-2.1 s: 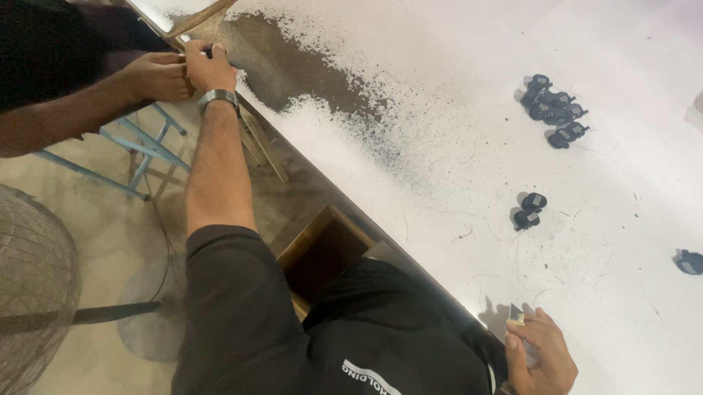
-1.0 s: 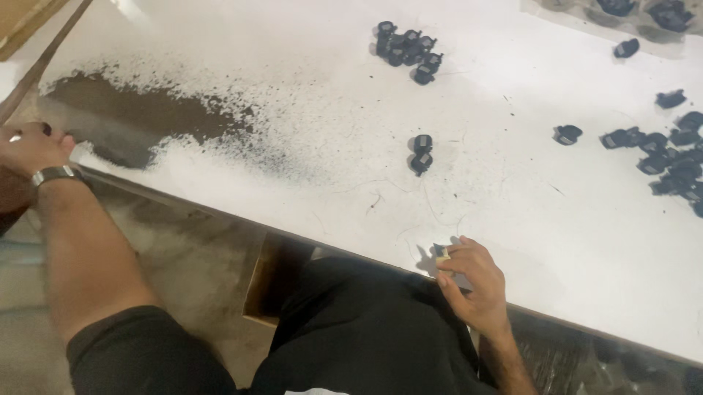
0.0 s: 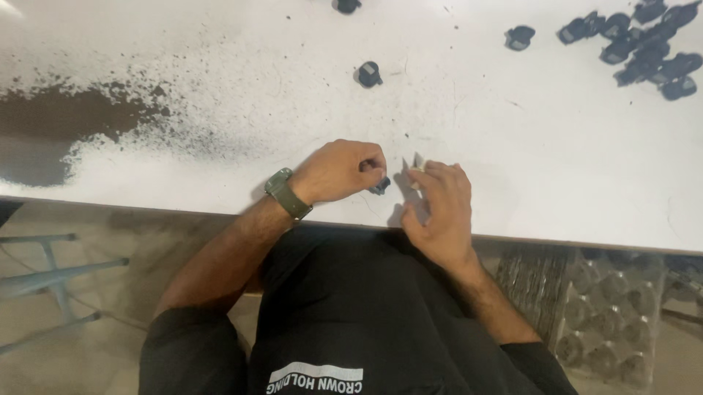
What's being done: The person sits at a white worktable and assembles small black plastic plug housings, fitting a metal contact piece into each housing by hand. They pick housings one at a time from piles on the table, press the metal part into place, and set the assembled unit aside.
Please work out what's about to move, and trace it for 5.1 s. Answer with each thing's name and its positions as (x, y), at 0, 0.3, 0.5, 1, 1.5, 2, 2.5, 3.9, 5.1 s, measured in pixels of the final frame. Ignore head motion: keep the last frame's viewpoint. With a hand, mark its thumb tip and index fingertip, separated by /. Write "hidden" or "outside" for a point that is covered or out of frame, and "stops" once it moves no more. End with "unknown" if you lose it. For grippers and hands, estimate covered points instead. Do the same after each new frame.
small craft knife with taped handle: (416, 170) (408, 176) (410, 178) (413, 181) (407, 213) (405, 216) (403, 216) (415, 173) (407, 185)
black plastic plug housing: (379, 183) (393, 190) (396, 191) (396, 192) (395, 193) (394, 192) (394, 192) (388, 190) (389, 198)
left hand: (380, 176)/(377, 175) (382, 164)/(382, 155) (351, 202)/(361, 193) (383, 204)/(387, 193) (382, 206)/(382, 197) (382, 210)/(384, 202) (382, 207)/(382, 202) (374, 198)/(373, 182) (370, 211)/(371, 200)
right hand: (411, 205)/(417, 177) (389, 206)/(400, 181) (392, 207)/(405, 186) (395, 207)/(408, 189) (404, 219)/(415, 209) (401, 217)/(406, 209) (403, 218)/(406, 214) (395, 211)/(405, 181) (387, 213)/(397, 194)

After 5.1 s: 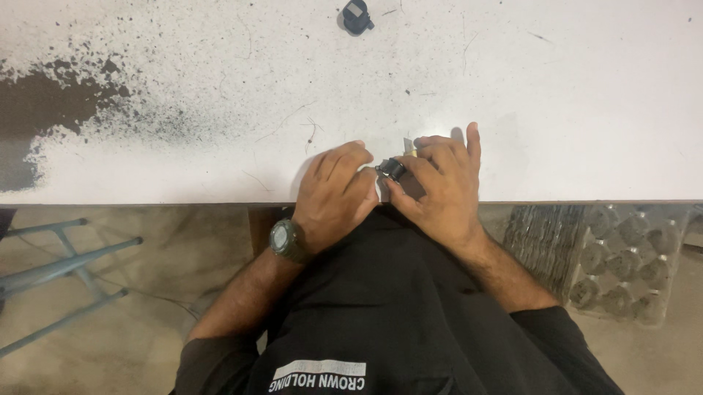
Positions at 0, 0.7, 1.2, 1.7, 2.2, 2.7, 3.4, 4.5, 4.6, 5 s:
small craft knife with taped handle: (411, 150) (406, 151) (407, 152) (425, 159) (411, 199) (493, 128) (418, 137) (416, 148) (438, 148) (408, 193)
black plastic plug housing: (391, 169) (393, 172) (390, 174) (392, 172) (393, 173) (531, 54) hidden hidden hidden hidden
black plastic plug housing: (356, 16) (356, 16) (356, 16) (356, 16) (356, 16) (356, 16) (380, 173) (390, 167) stops
left hand: (372, 183)/(371, 173) (384, 181)/(381, 173) (370, 180)/(366, 175) (375, 178)/(366, 173) (380, 187)/(371, 182) (338, 98)/(306, 68) (382, 164)/(382, 153) (381, 185)/(380, 172) stops
right hand: (391, 183)/(401, 161) (390, 186)/(396, 163) (393, 186)/(397, 165) (404, 188)/(412, 170) (401, 190)/(405, 186) (486, 136)/(495, 122) (401, 193)/(408, 151) (397, 191)/(412, 162) (410, 193)/(428, 159) (409, 197)/(419, 187)

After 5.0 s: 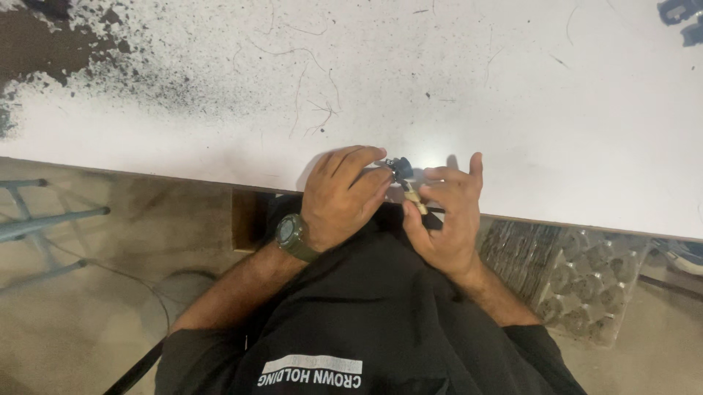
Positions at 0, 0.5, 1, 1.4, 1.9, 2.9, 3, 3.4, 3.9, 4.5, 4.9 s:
small craft knife with taped handle: (413, 196) (412, 198) (410, 200) (409, 207) (414, 201) (435, 153) (430, 154) (453, 159) (424, 146) (426, 156) (423, 156)
left hand: (386, 183)/(386, 172) (386, 185)/(387, 175) (386, 179)/(384, 174) (383, 182)/(382, 175) (383, 181)/(382, 164) (398, 186)/(398, 152) (398, 186)/(399, 154) (397, 185)/(402, 158) (402, 178)/(401, 166) (380, 188)/(384, 176) (375, 178)/(375, 173)
right hand: (412, 201)/(425, 192) (406, 193)/(411, 188) (405, 196)/(409, 192) (400, 198)/(405, 198) (407, 196)/(407, 191) (412, 198)/(424, 168) (408, 193)/(418, 170) (436, 190)/(434, 174) (409, 188)/(417, 157) (401, 186)/(418, 166) (399, 188)/(413, 167)

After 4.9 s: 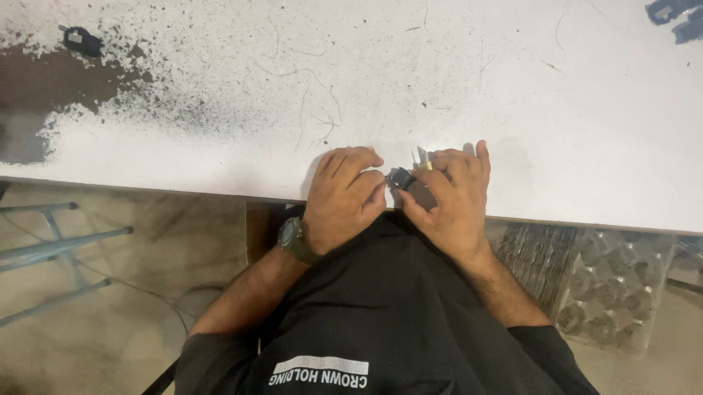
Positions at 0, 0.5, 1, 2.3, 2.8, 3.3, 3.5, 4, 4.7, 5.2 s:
small craft knife with taped handle: (424, 162) (424, 163) (422, 163) (429, 215) (476, 150) (451, 135) (426, 144) (369, 192) (488, 154) (465, 151)
black plastic plug housing: (82, 42) (82, 42) (82, 42) (82, 42) (82, 42) (82, 42) (82, 42) hidden hidden (388, 147)
black plastic plug housing: hidden (27, 15) (27, 15) (27, 15) (27, 15) (27, 15) (27, 15) hidden hidden (368, 105)
left hand: (378, 185)/(378, 180) (388, 189)/(387, 180) (380, 184)/(377, 177) (399, 192)/(389, 187) (217, 104)/(173, 71) (367, 188)/(372, 125) (325, 257)/(316, 196) outside (428, 142)/(419, 84) (397, 163)/(387, 134)
right hand: (403, 194)/(415, 173) (404, 194)/(418, 174) (402, 195)/(414, 173) (420, 204)/(418, 195) (473, 152)/(477, 151) (447, 148)/(458, 139) (417, 151)/(425, 139) (365, 199)/(365, 193) (484, 161)/(490, 156) (460, 167)/(458, 162)

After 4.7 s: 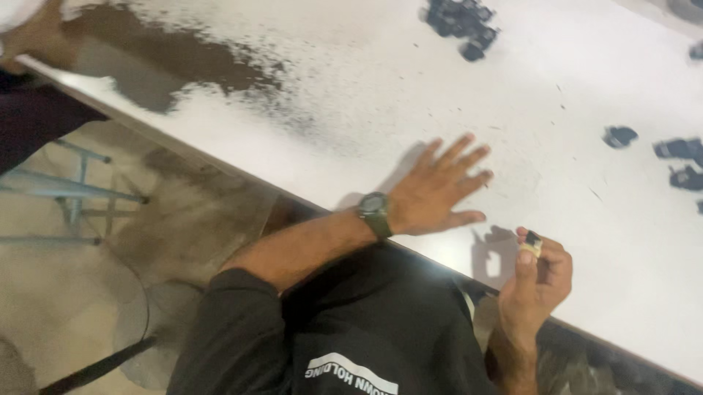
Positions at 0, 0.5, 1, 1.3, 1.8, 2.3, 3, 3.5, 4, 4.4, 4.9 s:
small craft knife with taped handle: (531, 246) (511, 236) (461, 222) (462, 227) (479, 251) (448, 262) (448, 264) (445, 266) (462, 225) (458, 229) (459, 230)
black plastic plug housing: hidden (447, 208) (445, 229) (446, 230) (452, 230) (454, 229) (453, 225) (451, 224) (459, 221) stops
left hand: (481, 217)/(487, 169) (447, 225)/(447, 199) (443, 244)/(436, 215) (426, 254)/(447, 236) (427, 243)/(431, 233) (429, 245)/(433, 236) (427, 243)/(428, 237) (425, 243)/(428, 236) (432, 231)/(436, 221) (426, 240)/(428, 235) (420, 235)/(419, 229)
right hand: (527, 250)/(531, 248) (501, 249)/(503, 243) (438, 251)/(453, 223) (433, 251)/(454, 232) (455, 256)/(466, 248) (442, 258)/(450, 254) (442, 261)/(450, 259) (443, 257)/(446, 255) (438, 250)/(454, 230) (436, 250)/(452, 234) (434, 254)/(449, 236)

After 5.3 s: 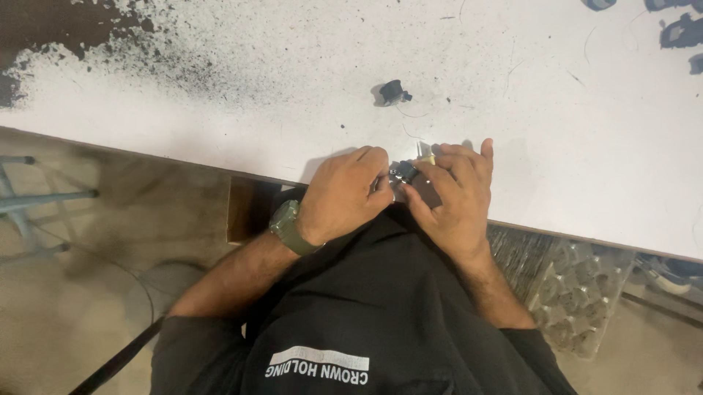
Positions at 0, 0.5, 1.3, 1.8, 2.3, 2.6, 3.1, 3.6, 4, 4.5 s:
small craft knife with taped handle: (426, 157) (425, 205) (494, 147) (456, 146) (430, 150) (433, 148) (419, 194) (417, 197) stops
black plastic plug housing: (404, 172) (405, 177) (486, 136) (635, 64) stops
black plastic plug housing: (393, 92) (393, 92) (397, 92) (404, 157) (410, 165) (410, 164) (407, 166) stops
left hand: (386, 179)/(377, 176) (396, 191)/(385, 185) (388, 131)/(388, 100) (395, 170)/(409, 144) (391, 192)/(396, 170) (396, 181)/(389, 174) (394, 181)/(393, 171) (396, 186)/(395, 180) (389, 179)/(387, 174) (387, 180)/(390, 175)
right hand: (408, 188)/(420, 167) (413, 197)/(422, 191) (485, 149)/(497, 139) (442, 178)/(446, 158) (404, 182)/(421, 161) (407, 183)/(423, 158) (412, 191)/(421, 185) (407, 190)/(415, 184) (410, 191)/(415, 189) (409, 191)/(410, 188)

